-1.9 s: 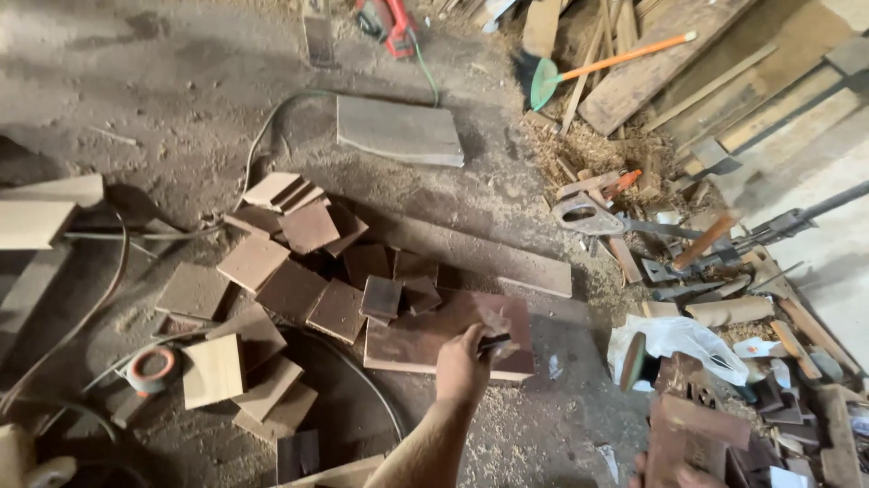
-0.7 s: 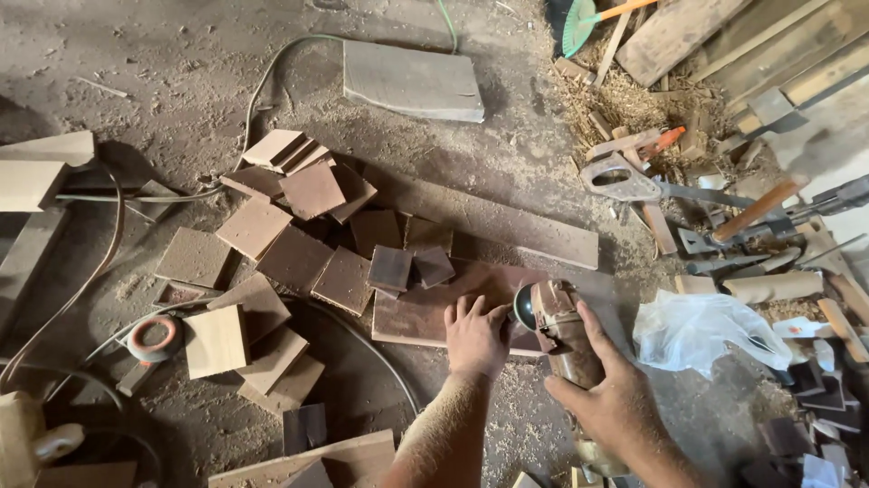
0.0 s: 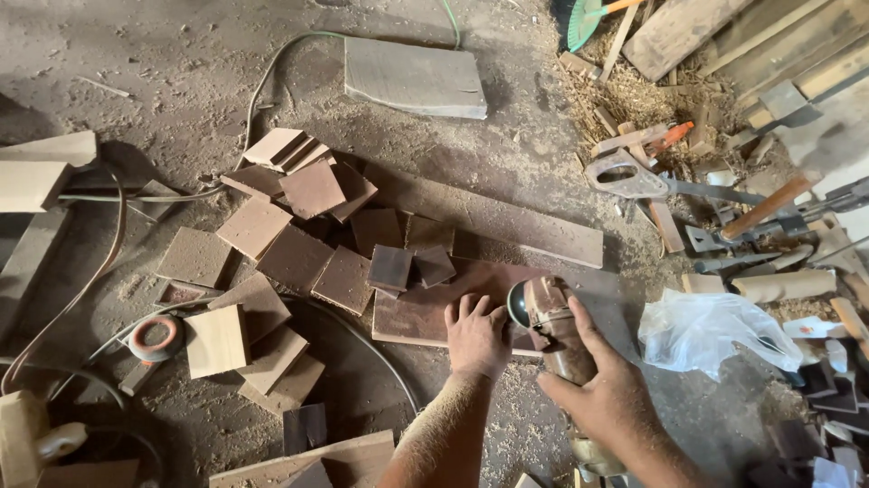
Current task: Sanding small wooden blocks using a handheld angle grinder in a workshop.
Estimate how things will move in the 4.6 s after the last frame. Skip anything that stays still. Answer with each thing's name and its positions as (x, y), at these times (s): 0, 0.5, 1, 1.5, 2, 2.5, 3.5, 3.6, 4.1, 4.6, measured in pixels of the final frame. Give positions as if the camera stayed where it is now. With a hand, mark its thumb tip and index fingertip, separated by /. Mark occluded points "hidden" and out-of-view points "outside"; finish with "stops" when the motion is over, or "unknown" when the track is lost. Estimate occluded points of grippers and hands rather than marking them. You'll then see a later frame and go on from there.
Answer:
angle grinder: (568, 357) (567, 357) (568, 357) (568, 355) (603, 346) (614, 371) (588, 350) (584, 349) (574, 350) (576, 348)
left hand: (514, 321)/(505, 319) (512, 321)/(503, 315) (513, 319)/(502, 317) (512, 318)/(502, 315) (517, 320)/(507, 316) (515, 315)/(511, 307) stops
right hand: (544, 383)/(578, 296) (544, 386)/(576, 299) (543, 384)/(578, 299) (546, 385)/(575, 298) (579, 355)/(624, 282) (589, 382)/(639, 304) (563, 368)/(602, 293) (560, 368)/(599, 294) (551, 371)/(584, 291) (550, 367)/(587, 282)

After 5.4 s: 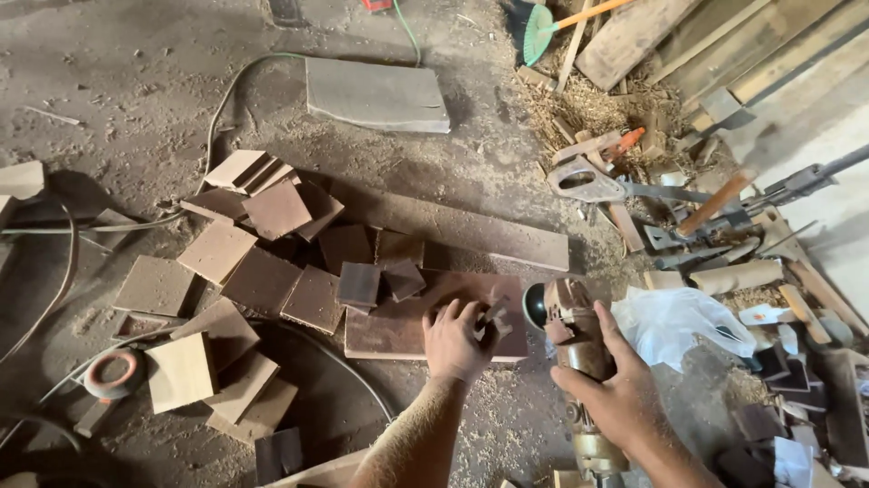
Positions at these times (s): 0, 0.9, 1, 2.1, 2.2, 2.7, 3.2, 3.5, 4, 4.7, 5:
angle grinder: (581, 363) (558, 355) (546, 354) (583, 351) (587, 358) (569, 360) (546, 353) (542, 356) (541, 354) (578, 349) (564, 342)
left hand: (503, 322)/(481, 314) (491, 327)/(481, 315) (488, 329)/(481, 319) (491, 322)/(477, 316) (487, 319)/(474, 309) (491, 321)/(484, 310) (489, 326)/(480, 310) (491, 324)/(480, 312) (491, 324)/(479, 316) (497, 324)/(469, 305) (488, 322)/(459, 289)
right hand: (558, 377)/(602, 302) (533, 374)/(566, 293) (524, 373)/(553, 289) (556, 362)/(604, 286) (561, 369)/(607, 295) (542, 373)/(587, 298) (524, 372)/(558, 295) (524, 377)/(545, 298) (516, 371)/(546, 289) (551, 353)/(594, 285) (538, 346)/(579, 269)

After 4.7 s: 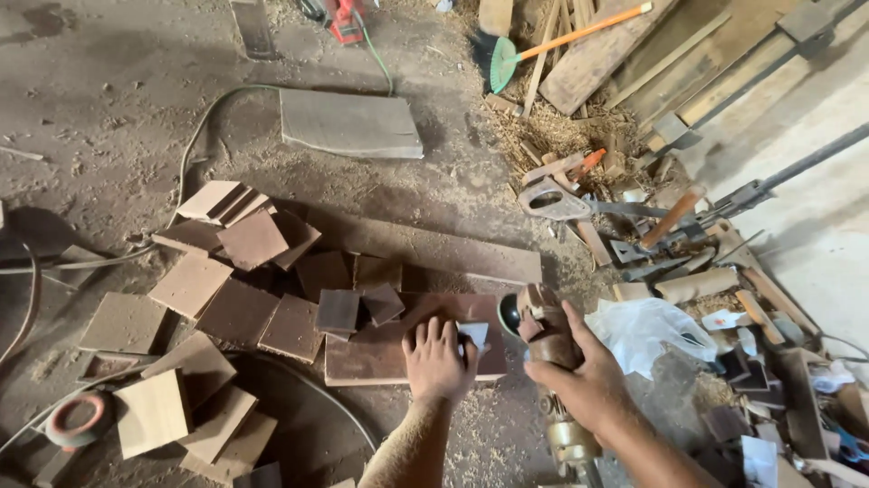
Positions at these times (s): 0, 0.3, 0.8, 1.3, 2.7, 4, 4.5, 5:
angle grinder: (554, 366) (540, 360) (515, 366) (493, 356) (475, 353) (531, 377) (510, 374) (499, 378)
small dark wooden block: (471, 336) (463, 326) (463, 321) (458, 319) (450, 331) (475, 333) (471, 337) (466, 339)
left hand: (476, 345)/(449, 327) (467, 343)/(438, 312) (454, 333)/(450, 319) (455, 335)/(445, 332) (450, 340)/(442, 336) (480, 347)/(458, 311) (463, 365)/(465, 342) (457, 358)/(456, 360)
right hand: (528, 372)/(566, 303) (516, 365)/(551, 288) (494, 369)/(548, 311) (473, 360)/(520, 302) (443, 356)/(482, 300) (510, 375)/(562, 321) (491, 377)/(536, 322) (478, 384)/(523, 324)

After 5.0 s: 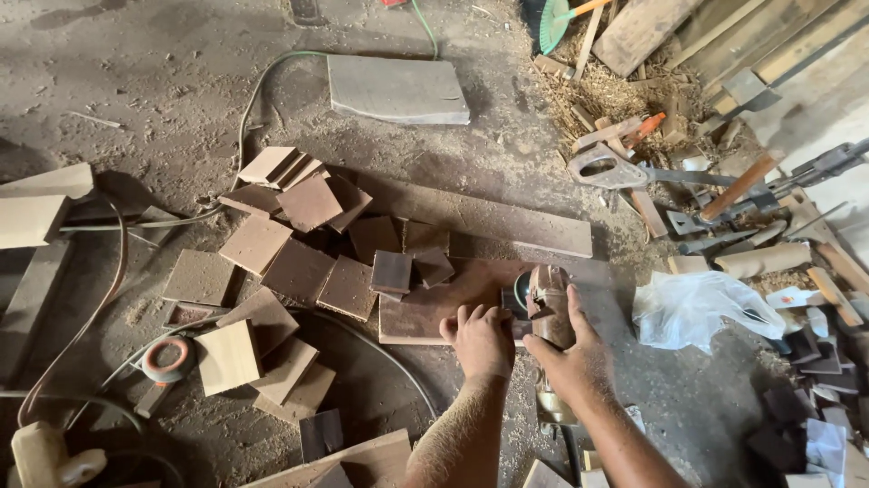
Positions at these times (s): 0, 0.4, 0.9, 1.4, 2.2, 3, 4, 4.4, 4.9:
angle grinder: (551, 339) (539, 339) (535, 340) (547, 341) (602, 336) (572, 259) (524, 234) (523, 239) (544, 240)
small dark wooden block: (513, 304) (507, 306) (503, 308) (507, 305) (386, 135) (386, 135) (386, 135) (379, 136) (466, 138)
left hand: (506, 320)/(505, 322) (503, 325)/(505, 321) (501, 325)/(502, 323) (504, 318)/(503, 323) (502, 318)/(493, 312) (464, 206)/(437, 196) (407, 154)/(392, 129) (388, 132)/(382, 136) (452, 120)/(471, 111)
right hand: (530, 343)/(578, 287) (518, 344)/(564, 286) (512, 347)/(557, 286) (525, 348)/(571, 287) (578, 332)/(636, 277) (580, 251)/(566, 238) (520, 240)/(541, 222) (518, 242)/(530, 229) (542, 244)/(567, 221)

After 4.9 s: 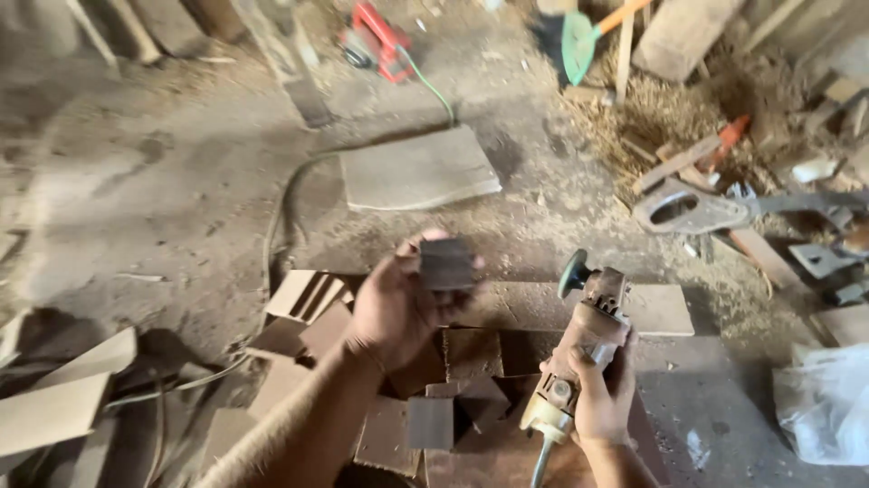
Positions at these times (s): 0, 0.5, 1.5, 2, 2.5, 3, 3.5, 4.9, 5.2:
angle grinder: (577, 350) (732, 424) outside outside outside outside outside outside (666, 420)
small dark wooden block: (445, 264) (637, 309) outside (818, 352) (726, 372) (812, 290) (827, 301) (513, 365) (516, 356)
left hand: (421, 252)/(444, 230) (623, 377)/(621, 253) (804, 422)/outside (727, 366)/outside (686, 361)/(812, 470) (852, 383)/(768, 266) (797, 385)/(843, 290) (508, 379)/(501, 344) (523, 386)/(487, 366)
right hand: (576, 358)/(601, 317) (756, 420)/(748, 365) outside outside outside outside outside (854, 477)/(774, 448) (635, 419)/(667, 349)

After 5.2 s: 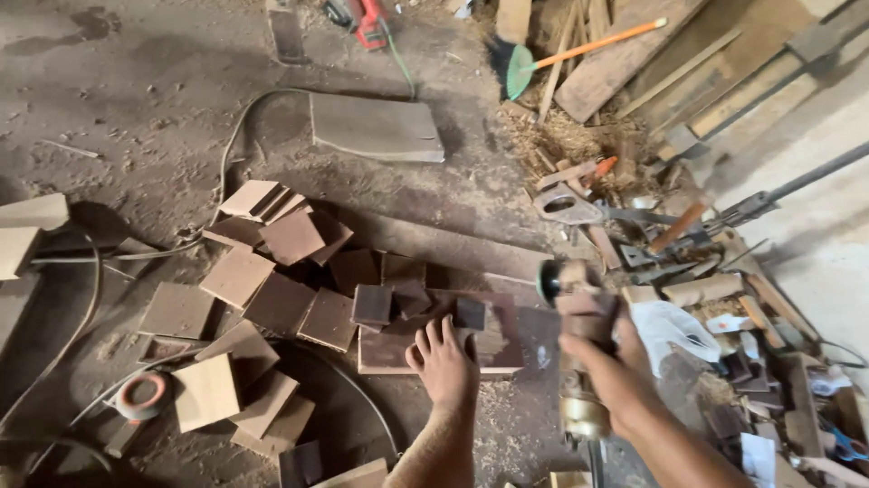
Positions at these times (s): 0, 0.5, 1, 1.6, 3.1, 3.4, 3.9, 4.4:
angle grinder: (581, 350) (513, 351) (502, 352) (490, 343) (487, 342) (497, 346) (491, 343) (502, 346)
left hand: (471, 339)/(444, 320) (459, 337)/(456, 333) stops
right hand: (563, 344)/(589, 307) (495, 359)/(535, 301) (485, 360)/(525, 305) (475, 351)/(508, 295) (472, 346)/(508, 290) (481, 352)/(519, 298) (475, 348)/(512, 293) (486, 352)/(524, 300)

